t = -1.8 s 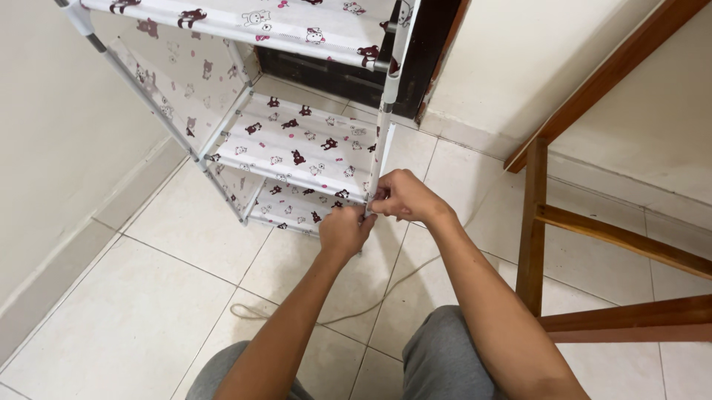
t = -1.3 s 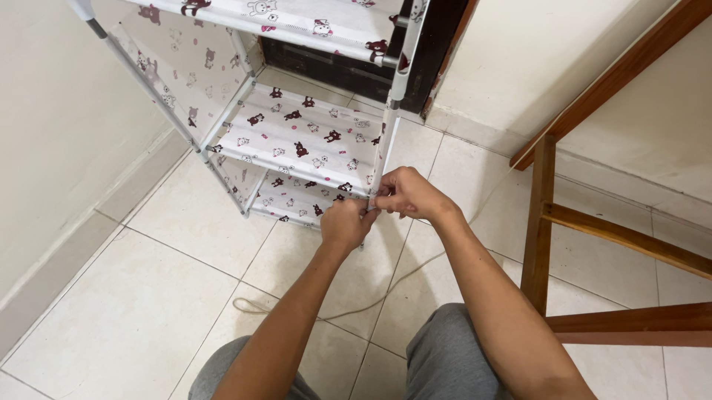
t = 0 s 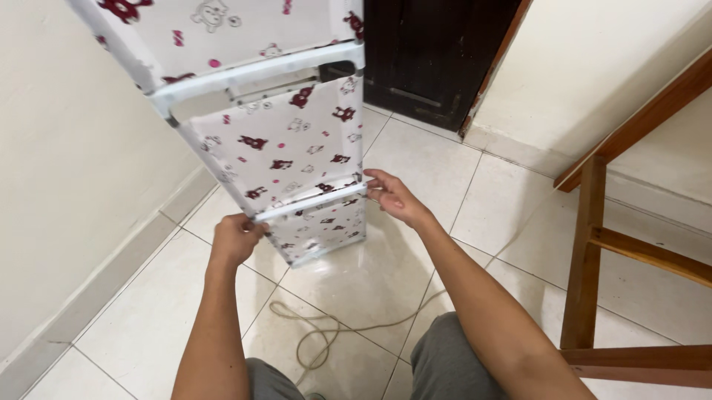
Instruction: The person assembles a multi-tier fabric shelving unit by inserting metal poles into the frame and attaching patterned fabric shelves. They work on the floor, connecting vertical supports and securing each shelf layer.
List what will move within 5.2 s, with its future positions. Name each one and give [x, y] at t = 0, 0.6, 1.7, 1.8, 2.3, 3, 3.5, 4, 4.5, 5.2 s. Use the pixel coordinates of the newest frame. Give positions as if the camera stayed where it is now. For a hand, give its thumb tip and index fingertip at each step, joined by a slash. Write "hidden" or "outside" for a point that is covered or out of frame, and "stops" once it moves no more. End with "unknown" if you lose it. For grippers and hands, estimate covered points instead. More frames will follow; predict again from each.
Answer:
bear-print fabric shelving unit: [278, 128] [284, 124] [279, 122] [280, 120] [279, 121] [306, 100] [259, 89] [276, 84] [273, 88] [286, 84]
left hand: [264, 228]/[257, 227] [357, 193]/[358, 218] [351, 191]/[359, 206] [352, 192]/[359, 206] [348, 193]/[357, 206] [284, 220]/[286, 232] [195, 204]/[205, 205] [221, 202]/[218, 212] [332, 193]/[315, 206] [410, 158]/[395, 170]
right hand: [371, 192]/[366, 175] [365, 186]/[360, 193] [360, 188]/[356, 187] [356, 189]/[358, 191] [355, 189]/[362, 197] [326, 248]/[316, 225] [388, 184]/[401, 167] [394, 179]/[401, 181] [389, 187]/[399, 194] [414, 180]/[407, 200]

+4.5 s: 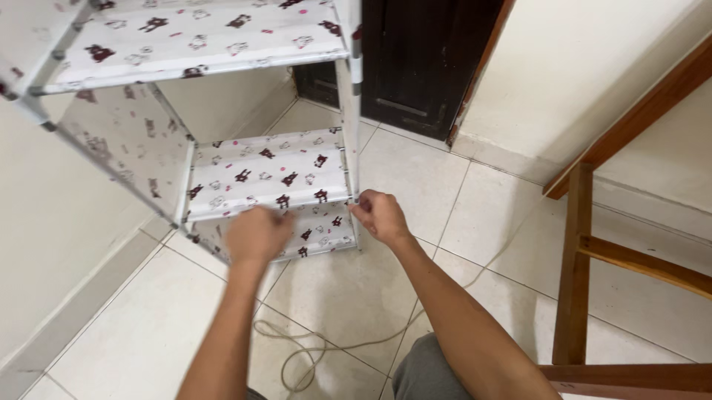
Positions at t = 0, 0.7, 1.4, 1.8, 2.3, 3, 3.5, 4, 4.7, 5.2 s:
bear-print fabric shelving unit: [228, 122] [236, 118] [256, 123] [280, 109] [300, 82] [248, 57] [259, 36] [262, 5] [308, 26] [361, 36]
left hand: [293, 216]/[279, 229] [365, 176]/[354, 189] [267, 240]/[247, 260] [225, 214]/[220, 233] [226, 203]/[222, 219] [84, 97]/[47, 71] [93, 81]/[77, 53] [103, 56]/[95, 34] [195, 110]/[190, 93] [198, 38]/[202, 75]
right hand: [350, 206]/[361, 211] [371, 197]/[366, 217] [373, 194]/[383, 199] [384, 193]/[390, 204] [389, 194]/[395, 202] [392, 31]/[411, 11] [403, 21]/[397, 30] [410, 19]/[409, 31] [432, 31]/[458, 41] [577, 63]/[580, 85]

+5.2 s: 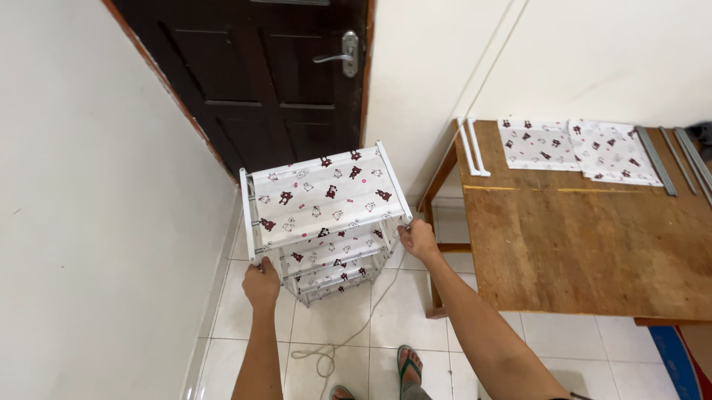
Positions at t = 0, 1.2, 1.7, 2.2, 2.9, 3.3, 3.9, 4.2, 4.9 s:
bear-print fabric shelving unit: [326, 228] [396, 206] [390, 194] stops
bear-print fabric side panel: [610, 152] [610, 152] [610, 152] [610, 152] [610, 152] [610, 152] [610, 152] [610, 152] [587, 189]
left hand: [266, 258]/[265, 267] [335, 215]/[331, 221] [353, 235]/[339, 233] [497, 211]/[495, 218] [561, 208]/[550, 196] [546, 216]/[534, 208] [561, 217]/[545, 218] [586, 209]/[567, 215] [543, 218]/[538, 221]
right hand: [402, 229]/[405, 230] [466, 220]/[468, 226] [470, 225]/[476, 210] [533, 223]/[530, 214] [666, 210]/[667, 201] [655, 225]/[650, 223] [664, 223]/[659, 223] [674, 220]/[675, 223] [679, 210]/[677, 212]

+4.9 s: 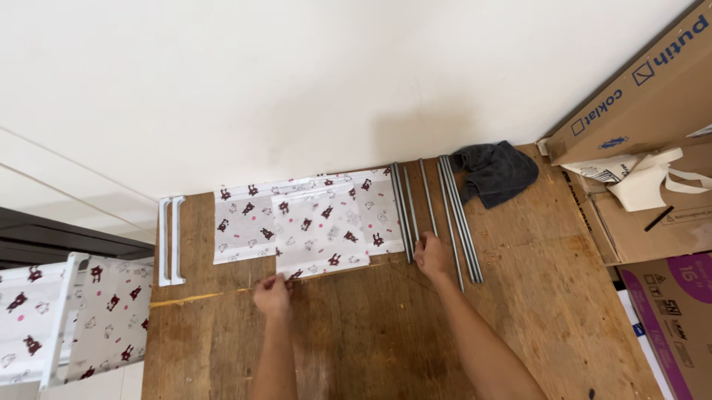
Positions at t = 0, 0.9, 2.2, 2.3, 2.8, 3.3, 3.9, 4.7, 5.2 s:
short gray metal pole: [411, 203] [190, 229] outside outside outside outside outside hidden hidden
bear-print fabric side panel: [320, 231] [297, 234] stops
left hand: [280, 273]/[279, 276] [32, 342]/[32, 332] [62, 366]/[60, 361] [62, 364]/[61, 362] [60, 360]/[58, 363] [65, 360]/[62, 362] [62, 370]/[60, 368] [293, 315]/[290, 308] [317, 303]/[315, 296]
right hand: [417, 242]/[420, 241] [146, 276]/[152, 271] [27, 373]/[45, 362] [16, 378]/[33, 366] [5, 379]/[31, 368] outside/[23, 381] [23, 382]/[50, 373] [386, 275]/[389, 282] [424, 245]/[432, 236]

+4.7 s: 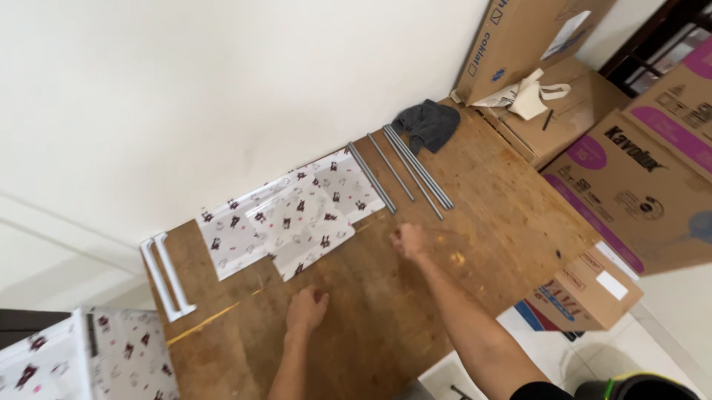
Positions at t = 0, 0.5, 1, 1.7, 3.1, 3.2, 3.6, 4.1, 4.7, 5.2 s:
short gray metal pole: [390, 167] [390, 167] [353, 166] [106, 219] [7, 288] stops
bear-print fabric side panel: [300, 228] [300, 228] [300, 228] [300, 228] [300, 228] [300, 228] [300, 228] [316, 228] [243, 201] [200, 257]
left hand: [326, 297]/[321, 294] [344, 277]/[340, 274] [312, 274]/[310, 268] outside outside outside [256, 235]/[248, 227] [304, 266]/[291, 273] [234, 194]/[253, 202] [162, 279]/[192, 259]
right hand: [393, 238]/[397, 243] [414, 203]/[417, 194] [362, 209]/[367, 199] [92, 278]/[99, 276] [171, 283]/[180, 264] [216, 270]/[222, 256] [341, 245]/[345, 238] [359, 237]/[367, 220] [290, 220]/[285, 208] [213, 272]/[213, 279]

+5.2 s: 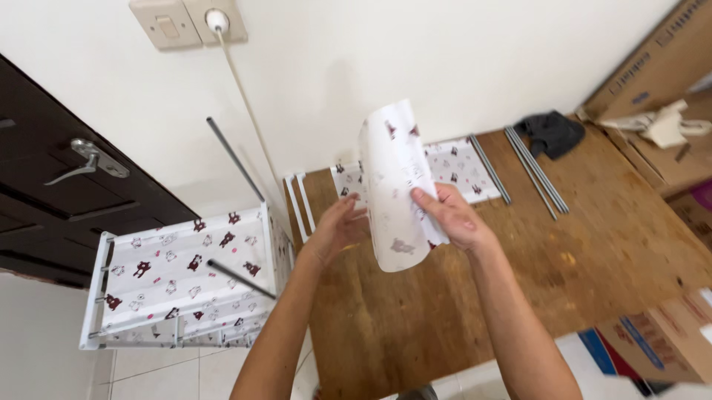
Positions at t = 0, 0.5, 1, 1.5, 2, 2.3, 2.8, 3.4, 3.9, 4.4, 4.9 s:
bear-print fabric side panel: [398, 186] [408, 207] [329, 123] [252, 88] [236, 83] [231, 77] [234, 81] [253, 112] [253, 113] [266, 121] [277, 97]
left hand: [348, 202]/[359, 197] [360, 214]/[361, 198] [229, 75]/[242, 67] [199, 29]/[231, 22] [202, 41]/[236, 40] [194, 37]/[229, 38] [202, 41]/[231, 45] [224, 117]/[242, 122] [235, 147]/[250, 148] [239, 142]/[253, 150] [235, 106]/[252, 111]
right hand: [414, 198]/[403, 207] [462, 211]/[454, 201] [380, 184]/[378, 171] [260, 143]/[275, 126] [231, 149]/[249, 132] [233, 149]/[253, 136] [232, 149]/[254, 132] [232, 180]/[255, 161] [224, 195]/[245, 168] [228, 210]/[250, 186] [263, 164]/[282, 145]

